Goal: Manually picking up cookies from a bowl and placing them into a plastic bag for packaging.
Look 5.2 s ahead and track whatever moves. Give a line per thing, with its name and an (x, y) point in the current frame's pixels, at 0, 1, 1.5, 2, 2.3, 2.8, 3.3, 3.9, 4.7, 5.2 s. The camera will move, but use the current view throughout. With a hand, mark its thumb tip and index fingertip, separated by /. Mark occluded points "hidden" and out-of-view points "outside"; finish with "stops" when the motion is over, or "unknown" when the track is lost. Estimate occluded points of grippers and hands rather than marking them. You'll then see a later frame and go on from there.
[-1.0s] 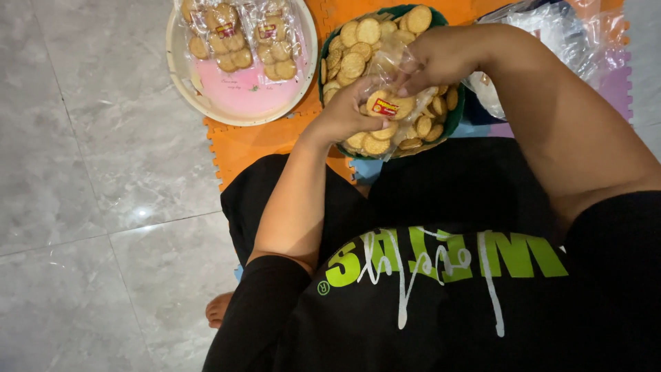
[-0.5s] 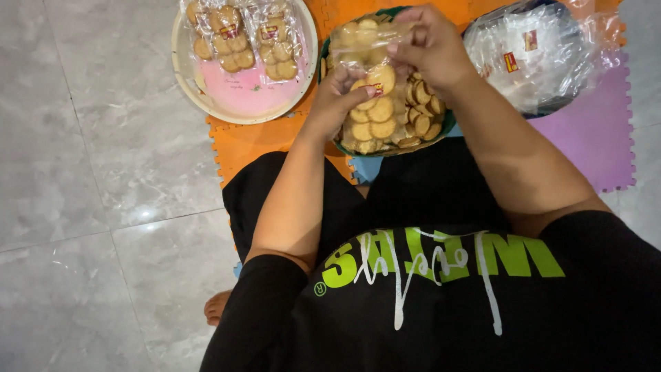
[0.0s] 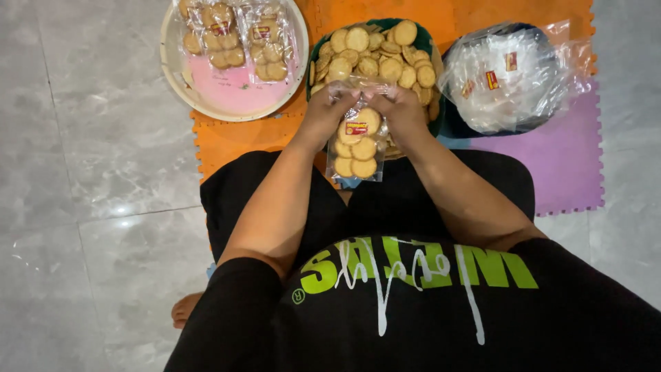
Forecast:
clear plastic bag of round cookies with red label: (357, 134) (359, 129) (367, 117) (368, 127) (369, 126) (370, 120) (368, 129) (369, 124) (366, 119) (368, 126)
left hand: (363, 96)/(358, 98) (361, 84)/(358, 81) (345, 66)/(348, 79) (358, 80)/(359, 83) (348, 71)/(353, 84) (347, 68)/(352, 83) (370, 89)/(362, 89) (352, 75)/(348, 89) (350, 71)/(349, 81) (361, 81)/(359, 87)
right hand: (361, 95)/(362, 92) (367, 84)/(373, 86) (380, 65)/(381, 72) (375, 80)/(379, 82) (384, 78)/(384, 83) (390, 67)/(388, 79) (377, 85)/(381, 84) (385, 72)/(390, 82) (391, 75)/(392, 80) (376, 82)/(382, 88)

